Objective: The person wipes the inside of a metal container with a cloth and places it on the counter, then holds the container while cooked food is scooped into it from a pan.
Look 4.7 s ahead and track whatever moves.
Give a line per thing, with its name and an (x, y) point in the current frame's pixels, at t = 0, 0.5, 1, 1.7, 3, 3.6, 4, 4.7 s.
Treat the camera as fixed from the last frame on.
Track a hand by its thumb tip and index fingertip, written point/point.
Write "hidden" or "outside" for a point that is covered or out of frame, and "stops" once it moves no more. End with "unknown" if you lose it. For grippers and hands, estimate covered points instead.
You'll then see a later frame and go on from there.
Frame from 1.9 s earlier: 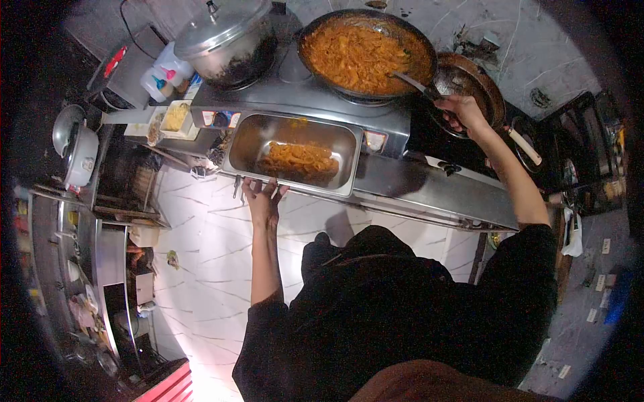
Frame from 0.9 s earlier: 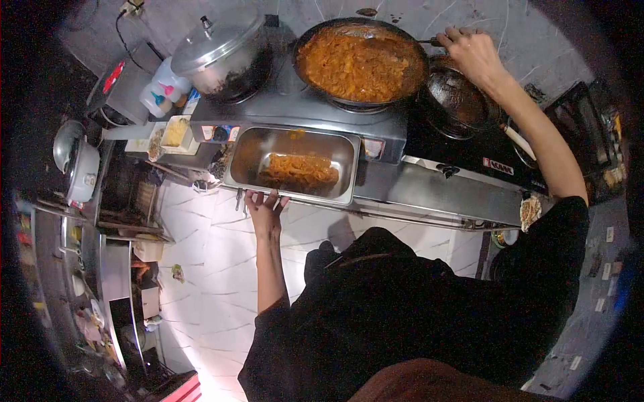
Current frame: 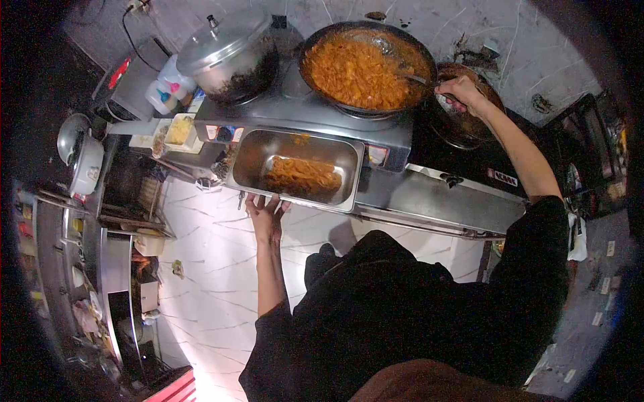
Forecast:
long-handled metal spatula: (421, 80) (416, 70) (424, 61) (428, 51) (418, 72) (420, 73) (399, 83) (297, 167)
right hand: (440, 89)/(445, 95) (450, 95)/(449, 92) (464, 89)/(463, 87) (475, 81)/(474, 79) (469, 103)/(467, 101) (473, 104)/(473, 95) (468, 115)/(466, 101) (325, 169)/(323, 162)

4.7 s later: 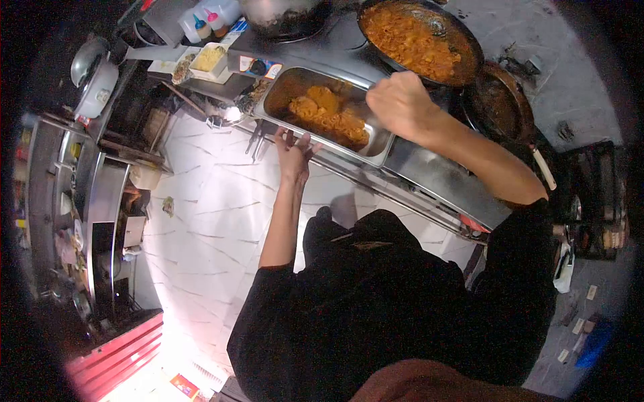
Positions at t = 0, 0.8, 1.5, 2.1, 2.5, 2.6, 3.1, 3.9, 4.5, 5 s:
long-handled metal spatula: (354, 100) (364, 105) (448, 80) (470, 80) (471, 81) (471, 81) (479, 65) (454, 77) (405, 124) (409, 121)
right hand: (383, 110)/(382, 103) (408, 129)/(394, 104) (504, 126)/(501, 104) (494, 98)/(495, 95) (496, 102)/(499, 109) (496, 104)/(497, 108) (507, 101)/(509, 95) (500, 119)/(500, 109) (451, 151)/(446, 131) (451, 145)/(439, 124)

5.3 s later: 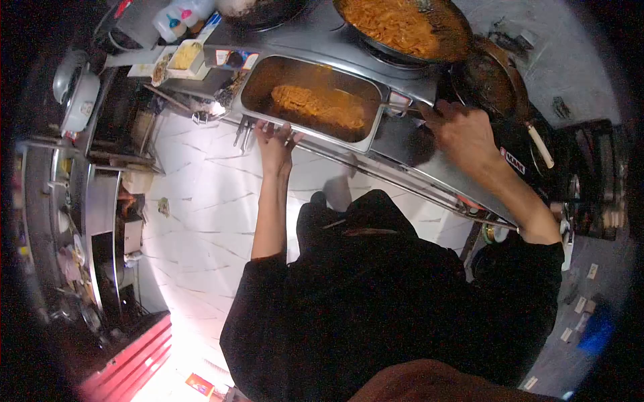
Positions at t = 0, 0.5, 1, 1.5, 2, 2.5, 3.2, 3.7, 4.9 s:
long-handled metal spatula: (397, 109) (461, 51) (473, 50) (463, 61) (471, 52) (487, 29) (477, 27) (365, 90) (390, 109)
right hand: (440, 131)/(423, 109) (517, 102)/(519, 81) (505, 60)/(508, 63) (493, 91)/(491, 86) (506, 94)/(507, 83) (525, 68)/(529, 60) (526, 79)/(528, 64) (422, 118)/(416, 93) (443, 128)/(417, 102)

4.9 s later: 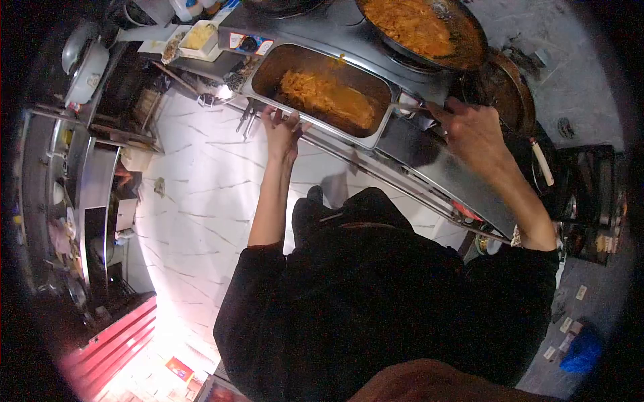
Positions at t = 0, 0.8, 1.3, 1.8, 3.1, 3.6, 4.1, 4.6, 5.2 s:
long-handled metal spatula: (402, 108) (508, 52) (465, 47) (449, 39) (497, 45) (488, 54) (459, 62) (392, 106) (356, 95)
right hand: (452, 132)/(430, 104) (538, 86)/(541, 73) (487, 65)/(486, 66) (469, 66)/(472, 59) (526, 83)/(525, 74) (517, 103)/(519, 92) (505, 125)/(504, 106) (446, 142)/(434, 118) (394, 112)/(377, 90)

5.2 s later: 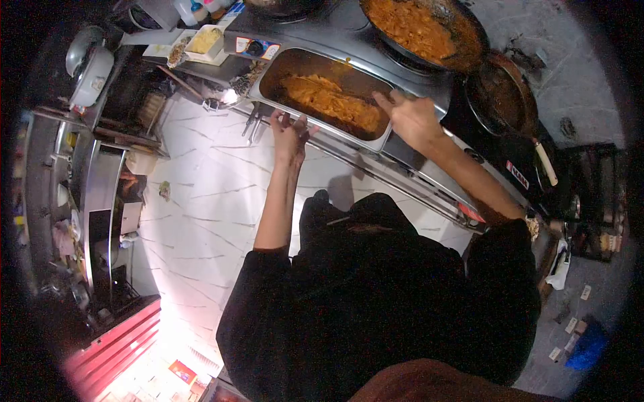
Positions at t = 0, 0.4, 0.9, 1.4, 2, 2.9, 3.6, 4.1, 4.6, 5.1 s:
long-handled metal spatula: (362, 97) (384, 110) (406, 123) (416, 101) (409, 94) (411, 120) (504, 60) (454, 58) (468, 62) (492, 36)
right hand: (400, 114)/(383, 93) (440, 133)/(420, 111) (462, 146)/(438, 120) (471, 125)/(454, 100) (443, 109)/(430, 89) (459, 148)/(443, 126) (541, 70)/(541, 66) (482, 80)/(480, 73) (493, 92)/(492, 82) (525, 77)/(526, 66)

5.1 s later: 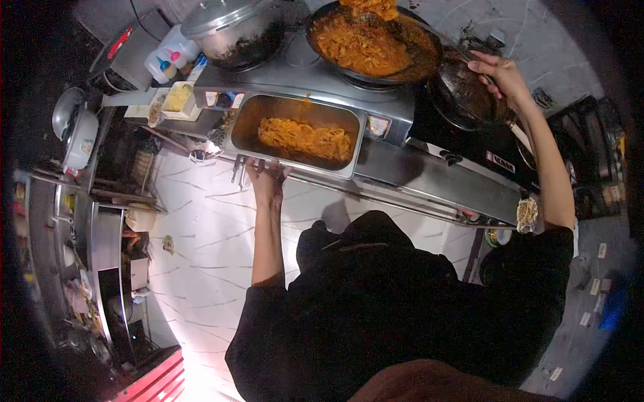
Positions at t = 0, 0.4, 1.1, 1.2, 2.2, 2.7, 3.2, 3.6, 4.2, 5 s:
long-handled metal spatula: (431, 34) (421, 61) (346, 117) (333, 127) (336, 130) (341, 132) (384, 121) (446, 60) (399, 66) (415, 56)
right hand: (472, 65)/(473, 52) (460, 92)/(462, 79) (408, 137)/(401, 114) (393, 143)/(377, 119) (389, 143)/(359, 122) (396, 133)/(368, 120) (452, 142)/(443, 118) (484, 65)/(478, 57) (422, 75)/(424, 67) (449, 85)/(451, 72)

